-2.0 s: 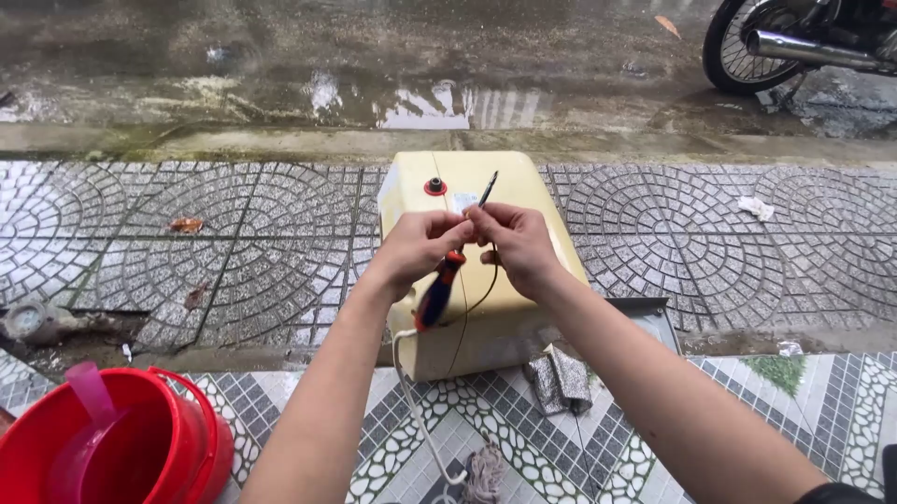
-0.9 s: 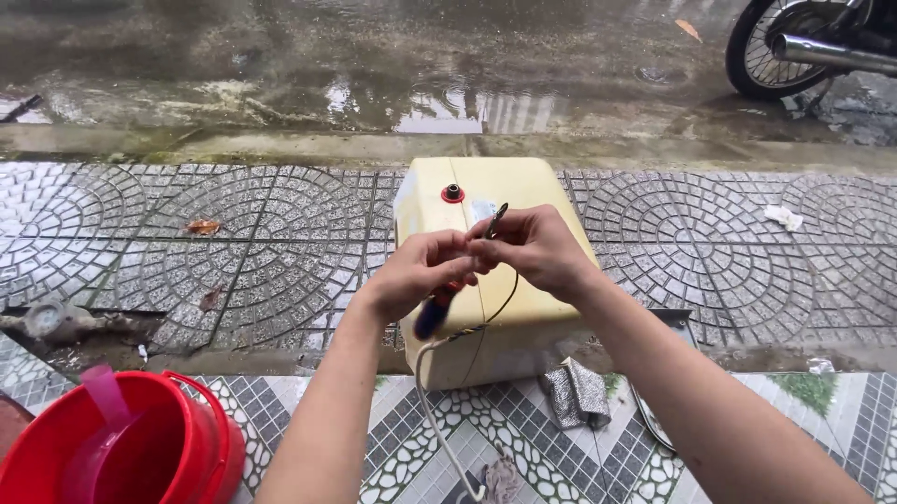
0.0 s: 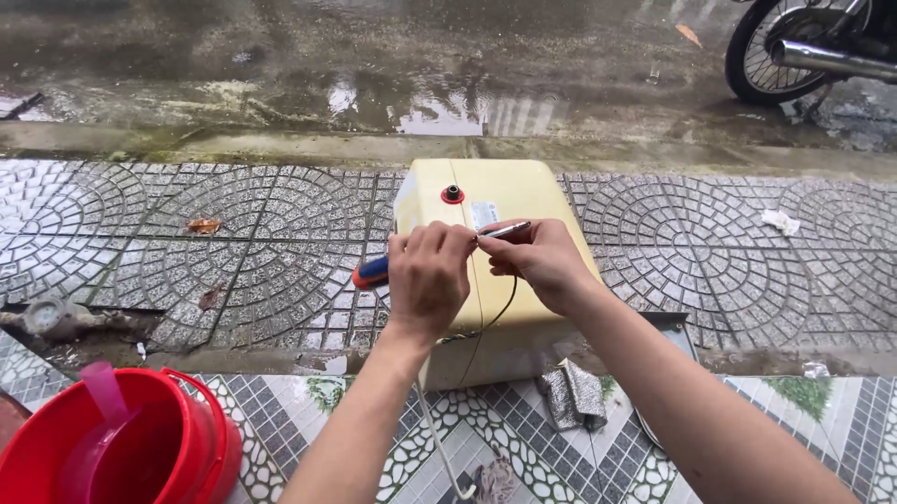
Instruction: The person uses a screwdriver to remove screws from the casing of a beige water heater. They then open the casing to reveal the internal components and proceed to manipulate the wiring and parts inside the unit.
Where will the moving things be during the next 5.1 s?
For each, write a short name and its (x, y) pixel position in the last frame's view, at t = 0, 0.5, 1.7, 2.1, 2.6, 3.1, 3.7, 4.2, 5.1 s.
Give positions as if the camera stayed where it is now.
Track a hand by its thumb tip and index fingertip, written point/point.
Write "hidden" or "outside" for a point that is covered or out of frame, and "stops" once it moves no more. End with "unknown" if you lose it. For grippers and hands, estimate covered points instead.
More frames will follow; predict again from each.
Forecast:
blue and orange screwdriver: (384, 267) (356, 351) (358, 500) stops
white power cable: (422, 399) (430, 382) (449, 391) (456, 387) (409, 420) (414, 393) (403, 377) (386, 350) (393, 378)
left hand: (476, 237)/(468, 239) (378, 312)/(384, 302) (465, 249)/(463, 257) (475, 239)/(480, 237) (484, 219)/(476, 222) (465, 238)/(479, 230) (461, 220)/(459, 220) (411, 247)/(418, 241) (393, 301)/(407, 289)
right hand: (477, 244)/(483, 236) (508, 226)/(503, 216) (497, 257)/(490, 251) (500, 249)/(498, 242) (482, 228)/(484, 230) (511, 207)/(518, 203) (493, 231)/(502, 203) (518, 231)/(535, 182) (542, 286)/(574, 305)

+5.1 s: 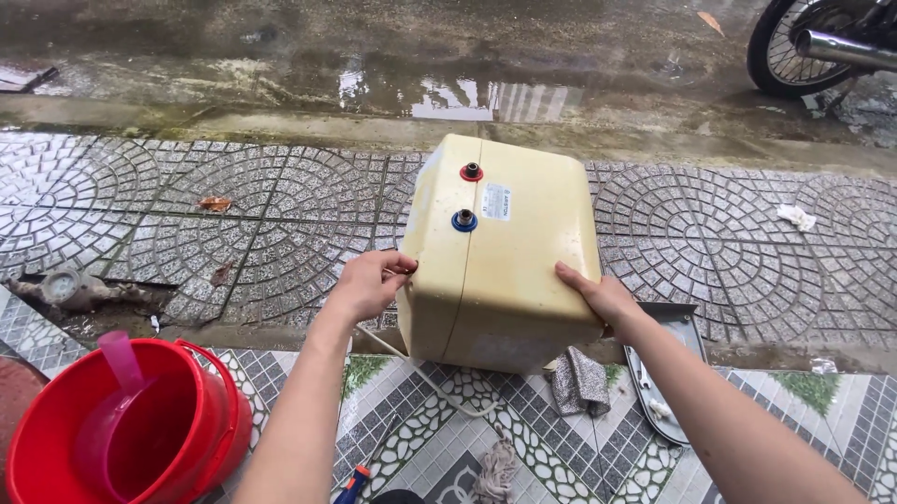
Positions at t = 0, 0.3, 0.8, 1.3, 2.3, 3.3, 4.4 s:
white power cable: (399, 354) (407, 355) (410, 367) (418, 360) stops
right hand: (550, 269)/(581, 290) (555, 270)/(581, 282) (575, 264)/(587, 278) stops

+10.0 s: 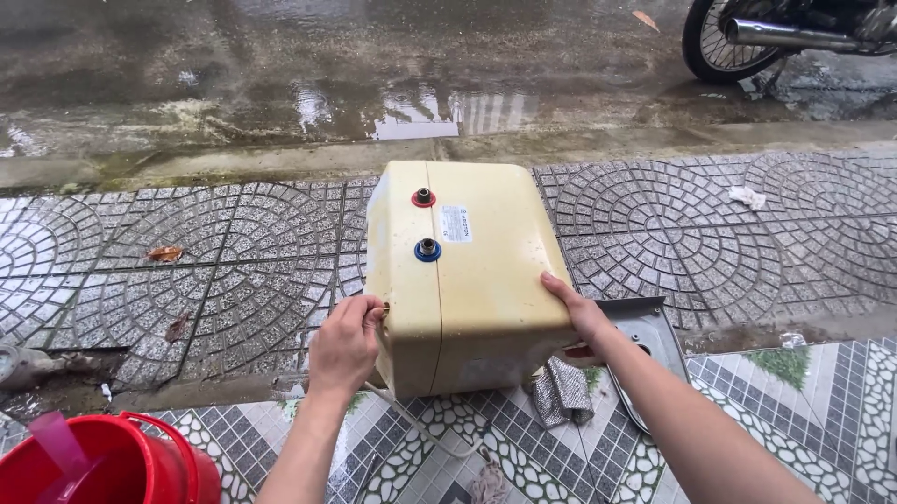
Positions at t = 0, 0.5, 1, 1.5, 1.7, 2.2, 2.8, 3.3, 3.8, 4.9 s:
white power cable: (395, 405) (392, 398) (387, 390) (371, 405) (366, 403) (369, 398) (366, 397) (373, 393) (327, 398) (337, 416)
left hand: (380, 307)/(380, 313) (365, 318)/(389, 309) (363, 334)/(388, 308) (379, 331)/(388, 311) (363, 331)/(387, 306) (372, 328)/(374, 316) (380, 311)/(387, 308) (373, 325)/(379, 312) (375, 311)/(377, 305) (374, 315)/(382, 308)

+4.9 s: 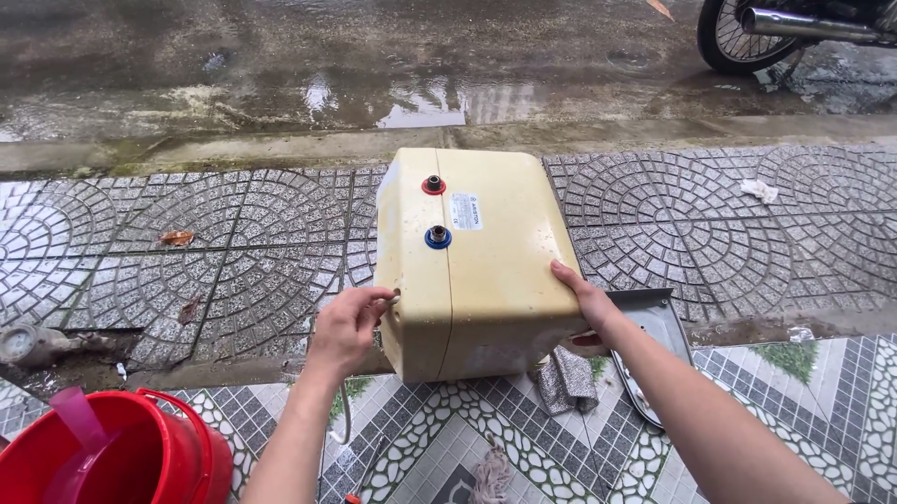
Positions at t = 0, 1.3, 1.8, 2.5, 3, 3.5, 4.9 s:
white power cable: (345, 399) (266, 419) (226, 352) (244, 253) (370, 313) (206, 279) (193, 260)
left hand: (382, 302)/(390, 295) (380, 300)/(389, 294) (386, 302)/(393, 301) (379, 298)/(376, 303) (391, 312)/(385, 299) (380, 306)/(376, 320) (391, 309)/(393, 301)

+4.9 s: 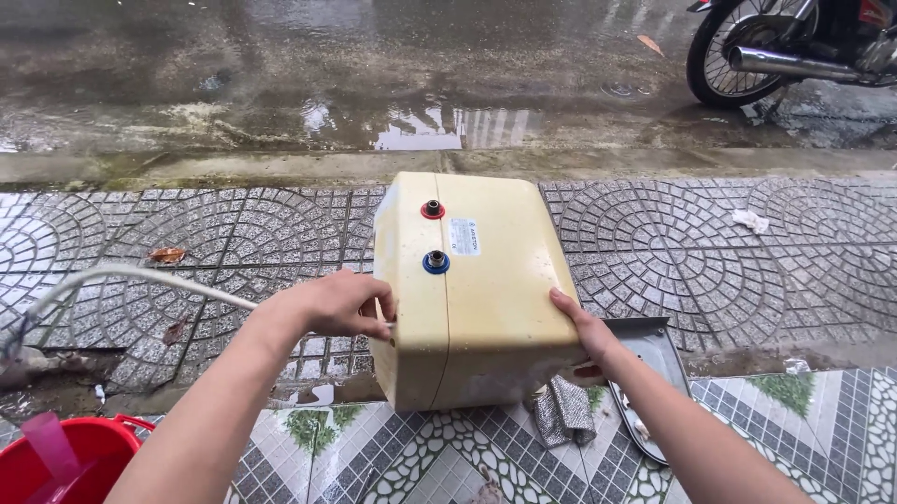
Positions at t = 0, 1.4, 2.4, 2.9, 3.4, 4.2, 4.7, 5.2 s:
blue and orange screwdriver: hidden outside (165, 465) (463, 303) (494, 333) (489, 332) (425, 320) (437, 313)
white power cable: (182, 283) (311, 403) (289, 393) (354, 346) (383, 382) (385, 386) (443, 392) (449, 393)
left hand: (386, 337)/(388, 327) outside (219, 422)/(197, 384) (499, 311)/(483, 303) (528, 331)/(513, 336) (507, 343)/(506, 351) (421, 337)/(416, 289) (426, 343)/(441, 314)
right hand: (542, 293)/(562, 320) (379, 343)/(394, 334) (378, 343)/(399, 339) (442, 341)/(436, 331) (525, 314)/(506, 311) (489, 308)/(490, 313) (486, 312)/(485, 304) (483, 323)/(470, 294)

